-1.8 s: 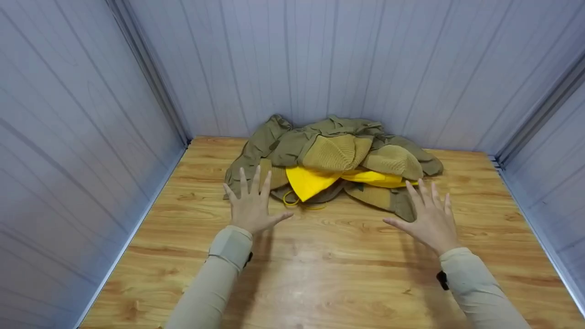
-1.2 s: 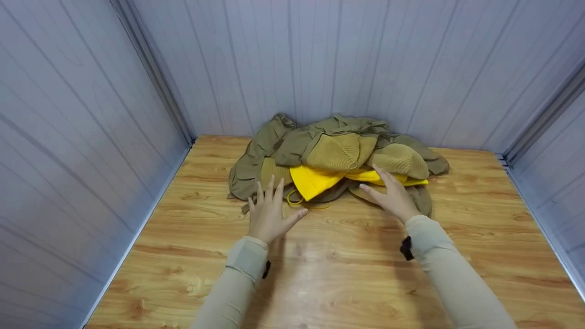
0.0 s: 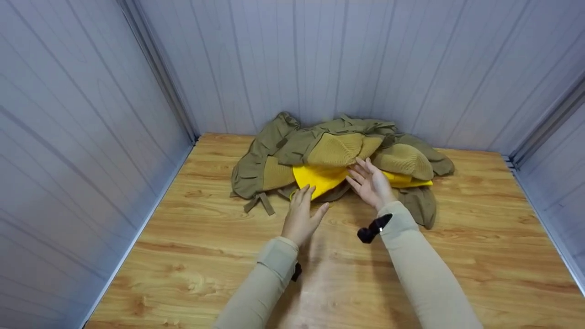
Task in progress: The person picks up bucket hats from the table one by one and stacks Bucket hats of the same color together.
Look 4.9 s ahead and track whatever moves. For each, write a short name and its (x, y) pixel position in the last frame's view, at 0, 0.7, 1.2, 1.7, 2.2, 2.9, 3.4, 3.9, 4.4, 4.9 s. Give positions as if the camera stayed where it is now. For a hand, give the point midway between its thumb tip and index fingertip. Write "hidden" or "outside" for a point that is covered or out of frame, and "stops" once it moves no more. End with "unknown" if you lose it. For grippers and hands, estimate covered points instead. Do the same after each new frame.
khaki bucket hat with woven crown: (334, 143) (332, 157) (336, 168) (341, 164) (356, 173) (367, 179) (363, 183) (356, 179) (351, 180) (347, 184)
left hand: (319, 192) (320, 173) (321, 173) (319, 169) (321, 169) (320, 174) (316, 175) (298, 174) (277, 181) (307, 191)
right hand: (360, 157) (354, 159) (353, 163) (357, 159) (385, 157) (393, 164) (390, 167) (386, 174) (381, 184) (375, 198)

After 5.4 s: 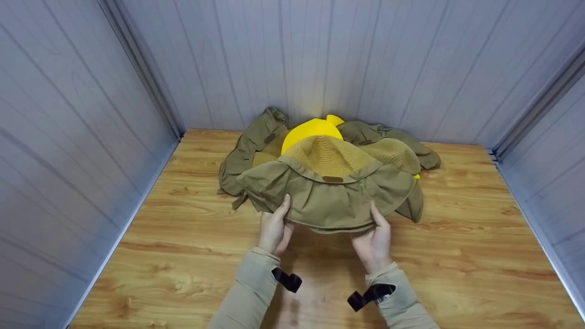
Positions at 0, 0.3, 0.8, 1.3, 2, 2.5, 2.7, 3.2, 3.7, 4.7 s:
khaki bucket hat with woven crown: (329, 182) (326, 188) (315, 198) (308, 215) (290, 235) (274, 238) (270, 241) stops
left hand: (285, 187) (281, 191) (269, 198) (247, 205) (223, 219) (205, 224) (199, 228) (195, 229) (229, 211) (272, 234)
right hand: (365, 194) (367, 193) (364, 199) (356, 210) (338, 229) (321, 238) (316, 244) (320, 249) (308, 229) (284, 253)

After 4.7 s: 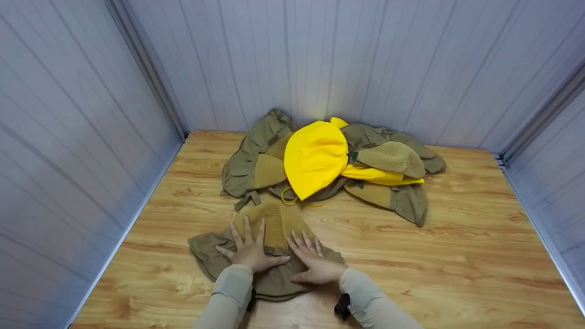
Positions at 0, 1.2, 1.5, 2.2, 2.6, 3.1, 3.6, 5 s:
yellow bucket hat: (315, 158) (315, 158) (315, 158) (316, 154) (322, 159) (334, 172) (345, 190) (348, 189)
right hand: (286, 256) (323, 192) (322, 183) (314, 175) (329, 169) (346, 173) (364, 205) (409, 207)

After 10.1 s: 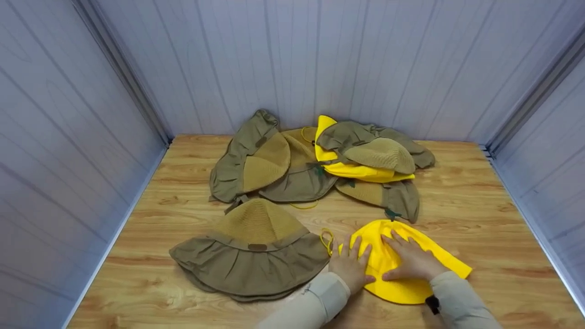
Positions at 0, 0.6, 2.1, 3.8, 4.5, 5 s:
khaki bucket hat with woven crown: (375, 148) (375, 148) (383, 155) hidden (360, 212) (346, 196)
right hand: (378, 252) (389, 165) (389, 157) unknown

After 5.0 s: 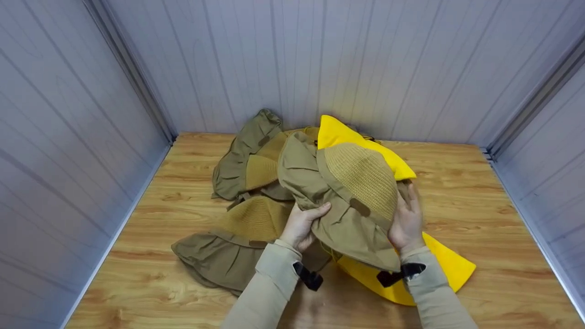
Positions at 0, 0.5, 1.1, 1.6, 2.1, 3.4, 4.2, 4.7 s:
khaki bucket hat with woven crown: (347, 194) (333, 186) (323, 186) (328, 187) (332, 188) (319, 187) (289, 202) (269, 215)
left hand: (324, 195) (316, 189) (316, 192) (314, 193) (295, 184) (249, 186) (211, 188) (185, 205)
right hand: (396, 179) (391, 201) (374, 203) (367, 211) (373, 213) (373, 203) (358, 203) (340, 213)

